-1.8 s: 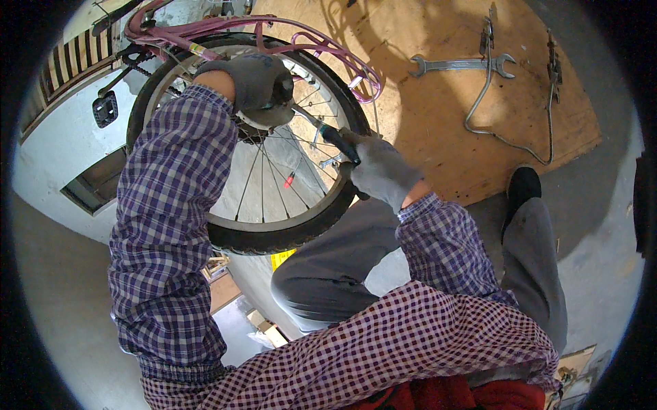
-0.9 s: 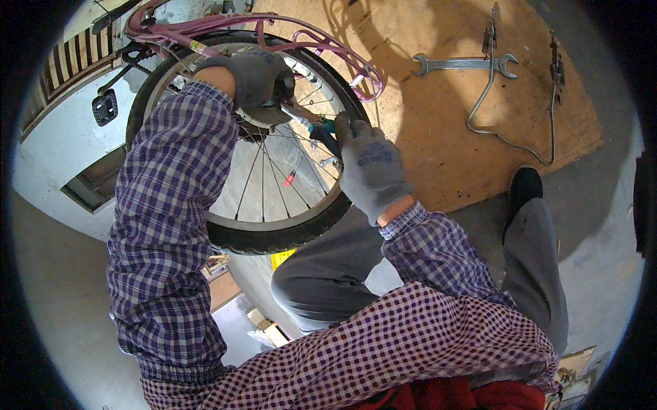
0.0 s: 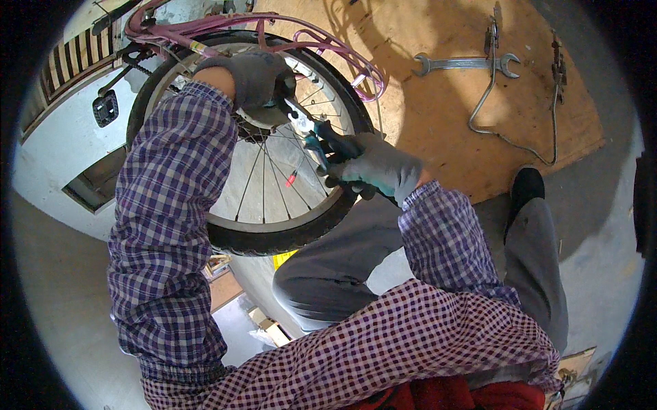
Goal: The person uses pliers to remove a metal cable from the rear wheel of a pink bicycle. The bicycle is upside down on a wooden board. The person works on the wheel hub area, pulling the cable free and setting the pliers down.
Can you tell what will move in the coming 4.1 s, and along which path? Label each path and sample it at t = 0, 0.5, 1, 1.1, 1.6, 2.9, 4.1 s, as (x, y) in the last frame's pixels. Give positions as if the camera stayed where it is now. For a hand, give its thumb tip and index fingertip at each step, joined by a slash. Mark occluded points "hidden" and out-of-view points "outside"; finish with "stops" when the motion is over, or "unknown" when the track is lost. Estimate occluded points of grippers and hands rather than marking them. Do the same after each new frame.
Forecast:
right hand: (333, 171)/(326, 162) (347, 158)/(345, 125) (344, 151)/(346, 116) (343, 152)/(345, 119) (334, 174)/(328, 166) (333, 161)/(330, 140) (340, 157)/(340, 125)

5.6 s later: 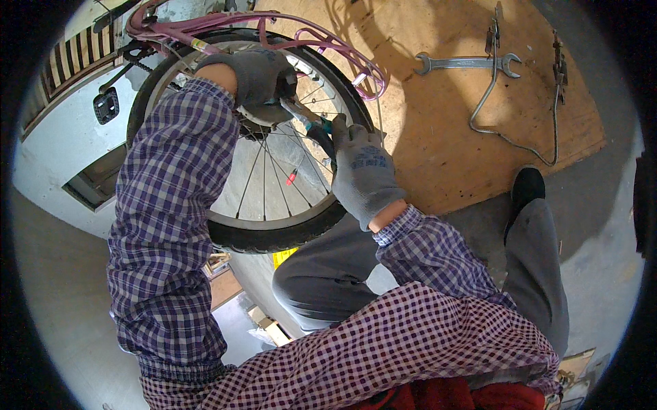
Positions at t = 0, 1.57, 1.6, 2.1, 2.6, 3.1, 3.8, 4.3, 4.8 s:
right hand: (334, 162)/(343, 120) (332, 166)/(342, 122) (332, 166)/(342, 123) (334, 160)/(348, 129) (325, 164)/(329, 165) (329, 179)/(336, 179) (331, 165)/(357, 121) (335, 162)/(359, 120) (340, 159)/(358, 116)

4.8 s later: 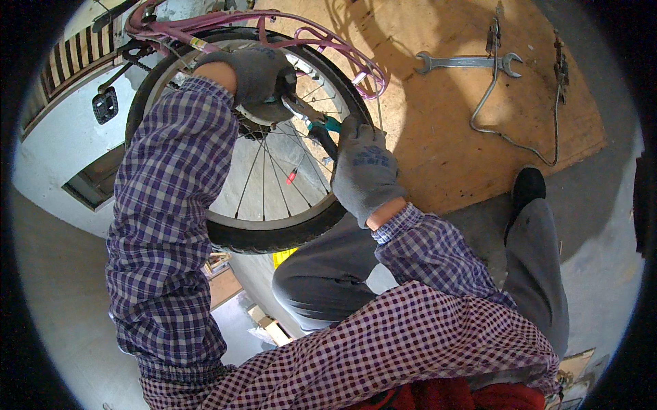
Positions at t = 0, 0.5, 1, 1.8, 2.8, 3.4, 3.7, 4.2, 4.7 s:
pliers with black and teal handles: (320, 124) (317, 126) (328, 137) (316, 125) (314, 128) (329, 125) (323, 123) (318, 124) (318, 131)
right hand: (340, 158)/(358, 116) (337, 159)/(348, 126) (341, 179)/(340, 171) (332, 164)/(349, 119) (328, 170)/(329, 168) (351, 152)/(354, 125) (344, 155)/(352, 118) (337, 160)/(350, 118) (332, 171)/(330, 161)

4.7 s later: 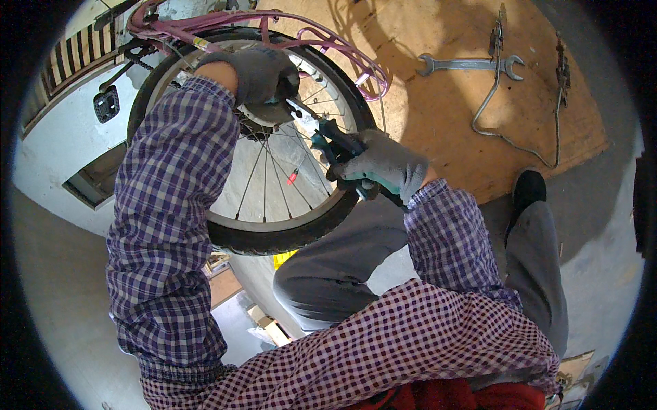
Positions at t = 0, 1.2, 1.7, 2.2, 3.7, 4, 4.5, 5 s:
pliers with black and teal handles: (320, 132) (320, 124) (319, 125) (326, 135) (319, 127) (318, 129) (321, 130) (351, 130)
right hand: (334, 173)/(332, 163) (337, 160)/(350, 116) (337, 157)/(346, 124) (337, 173)/(333, 162) (337, 153)/(337, 134) (332, 170)/(328, 163) (328, 168)/(328, 161) (363, 161)/(355, 141)

